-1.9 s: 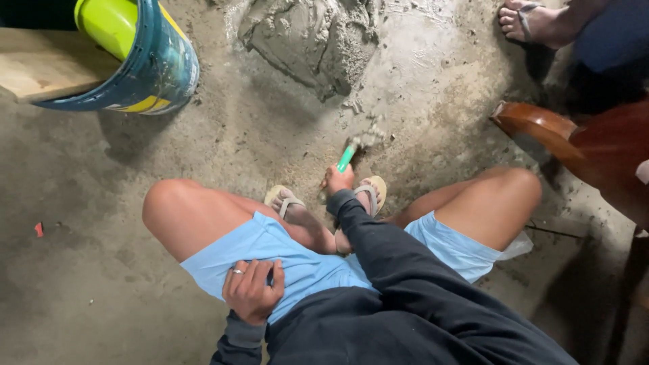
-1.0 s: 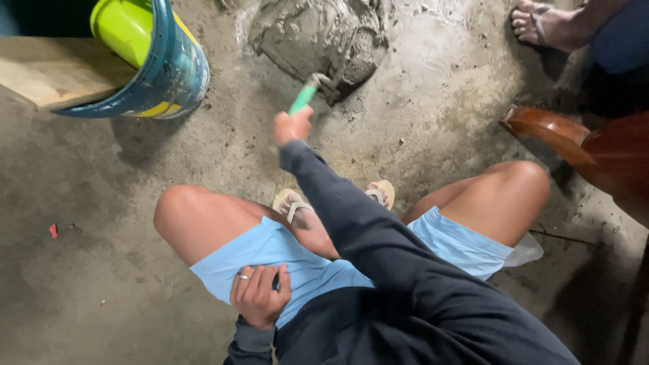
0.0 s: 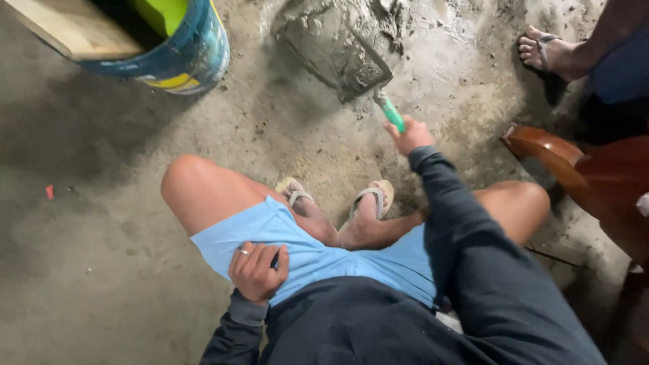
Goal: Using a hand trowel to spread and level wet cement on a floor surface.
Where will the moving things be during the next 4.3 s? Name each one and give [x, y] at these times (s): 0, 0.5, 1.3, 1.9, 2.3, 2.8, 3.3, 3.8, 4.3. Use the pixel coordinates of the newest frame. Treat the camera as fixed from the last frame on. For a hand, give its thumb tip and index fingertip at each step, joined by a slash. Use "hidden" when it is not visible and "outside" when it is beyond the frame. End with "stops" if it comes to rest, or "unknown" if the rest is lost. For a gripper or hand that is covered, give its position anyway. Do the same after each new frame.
hand trowel with green handle: [380, 97] [384, 113] [380, 139] [364, 117] [354, 121] [373, 92] [360, 101] [352, 140] [344, 93]
left hand: [285, 248]/[279, 251] [291, 241]/[283, 250] [295, 238]/[287, 241] [291, 242]/[285, 240] [285, 249]/[280, 247] [282, 247]/[276, 249] [281, 244]/[275, 255] [282, 244]/[276, 254] [285, 248]/[278, 245]
right hand: [386, 123]/[399, 126] [396, 139]/[410, 137] [400, 153]/[413, 149] [382, 137]/[396, 135] [374, 136]/[388, 142] [390, 118]/[404, 126] [371, 119]/[381, 119] [373, 148]/[385, 149] [354, 111]/[367, 112]

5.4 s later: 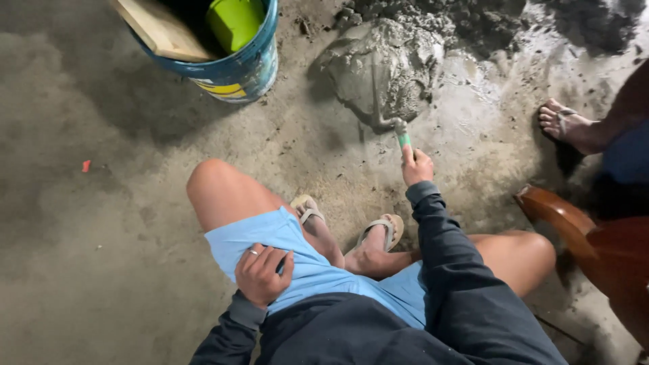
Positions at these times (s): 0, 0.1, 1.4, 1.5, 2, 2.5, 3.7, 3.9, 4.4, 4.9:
hand trowel with green handle: [391, 122] [385, 126] [389, 155] [390, 144] [364, 139] [385, 118] [363, 136] [354, 161] [353, 121] [329, 134]
left hand: [291, 256]/[287, 252] [291, 257]/[286, 253] [295, 253]/[290, 250] [298, 252]/[292, 249] [299, 245]/[290, 252] [292, 251]/[284, 261] [294, 254]/[286, 259] [295, 254]/[289, 254] [298, 257]/[292, 256] [292, 258]/[287, 257]
right hand: [406, 145]/[405, 160] [402, 149]/[410, 164] [403, 167]/[414, 171] [400, 155]/[412, 160] [375, 155]/[392, 154] [393, 128]/[385, 145] [371, 154]/[378, 160] [368, 174]/[378, 179] [358, 138]/[370, 141] [348, 160]/[354, 158]

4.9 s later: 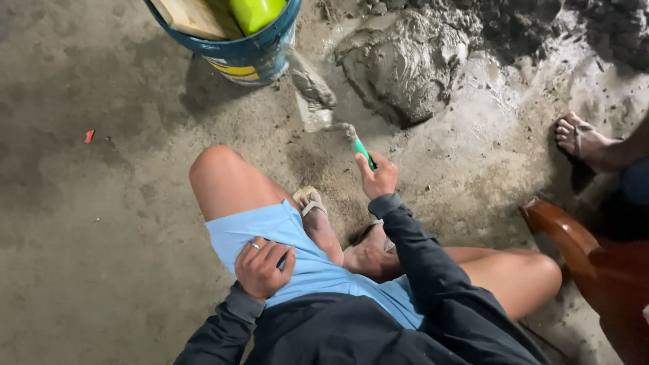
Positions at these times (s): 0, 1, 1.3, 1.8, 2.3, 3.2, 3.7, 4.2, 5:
hand trowel with green handle: [342, 127] [446, 152] [458, 138] [448, 147] [451, 151] [439, 148] [420, 148] [401, 143] [416, 141]
left hand: [293, 251]/[288, 249] [293, 249]/[288, 247] [297, 219]/[281, 208] [296, 198]/[274, 203] [272, 174]/[271, 180] [371, 223]/[366, 223] [342, 244]/[345, 234] [227, 120]/[259, 153] [407, 29]/[414, 76]
right hand: [359, 156]/[364, 154] [448, 185]/[450, 191] [449, 177]/[451, 186] [443, 181]/[445, 185] [444, 181]/[447, 193] [436, 182]/[439, 191] [415, 179]/[415, 186] [394, 170]/[393, 179] [385, 183]/[386, 189]

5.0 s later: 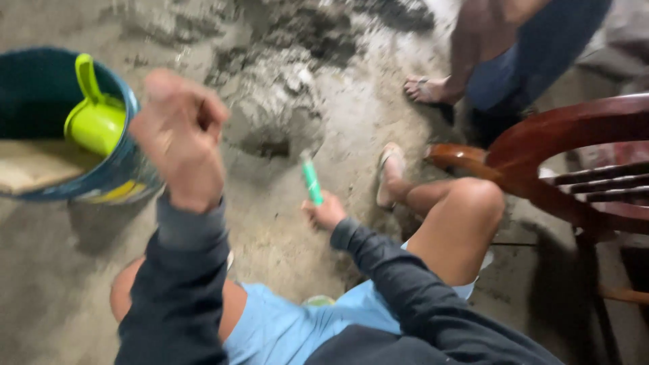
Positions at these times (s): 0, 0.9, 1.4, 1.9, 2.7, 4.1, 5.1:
hand trowel with green handle: [305, 157] [311, 125] [290, 141] [288, 152] [286, 135] [280, 80] [298, 141]
left hand: [178, 96]/[221, 120] [264, 125]/[244, 147] [300, 117]/[283, 135] [283, 115]/[289, 113] [201, 100]/[219, 118] [128, 106]/[177, 122] [111, 112]/[163, 125]
right hand: [304, 204]/[308, 208] [302, 159]/[307, 158] [302, 185]/[307, 177] [301, 200]/[307, 190] [296, 186]/[300, 188] [279, 146]/[281, 150] [315, 182]/[323, 183]

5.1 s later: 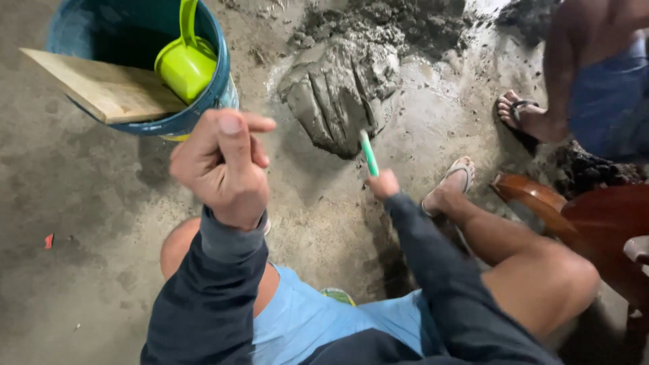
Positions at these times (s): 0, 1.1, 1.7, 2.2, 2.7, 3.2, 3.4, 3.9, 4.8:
hand trowel with green handle: [363, 134] [449, 57] [411, 60] [311, 125] [341, 104] [361, 77] [336, 89] [329, 69] [311, 146]
left hand: [232, 122]/[270, 132] [323, 117]/[327, 128] [299, 99]/[324, 117] [292, 104]/[320, 123] [283, 113]/[313, 128] [276, 117]/[310, 127] [267, 109]/[300, 122] [242, 113]/[289, 126] [246, 115]/[295, 129]
right hand: [368, 181]/[375, 184] [407, 114]/[410, 129] [386, 133]/[389, 138] [315, 161]/[322, 162] [323, 153]/[329, 158] [341, 133]/[331, 150] [326, 117]/[328, 132] [319, 113]/[318, 126] [304, 189]/[310, 205]

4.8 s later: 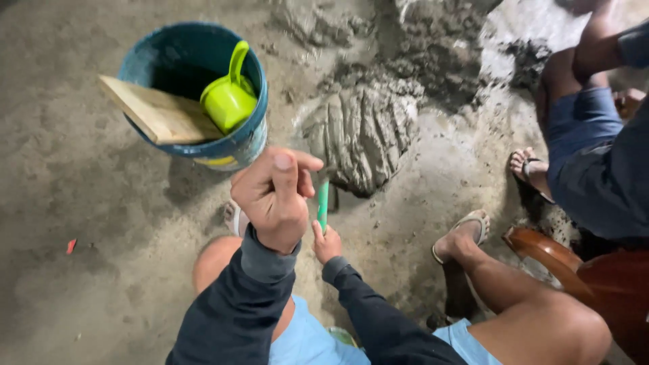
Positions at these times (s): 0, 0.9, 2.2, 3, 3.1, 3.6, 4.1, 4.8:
hand trowel with green handle: [326, 181] [338, 196] [320, 231] [339, 197] [339, 199] [379, 164] [321, 237] [332, 199]
left hand: [282, 151]/[320, 167] [259, 153]/[302, 169] [229, 165]/[277, 161] [261, 162]/[300, 164] [263, 162]/[301, 166] [261, 164]/[300, 168] [259, 166]/[298, 169] [252, 166]/[293, 170]
right hand: [314, 222]/[318, 238] [333, 216]/[338, 229] [330, 256]/[344, 261] [340, 226]/[354, 233] [340, 227]/[353, 234] [378, 179]/[373, 196] [316, 243]/[325, 244] [328, 211]/[337, 213]

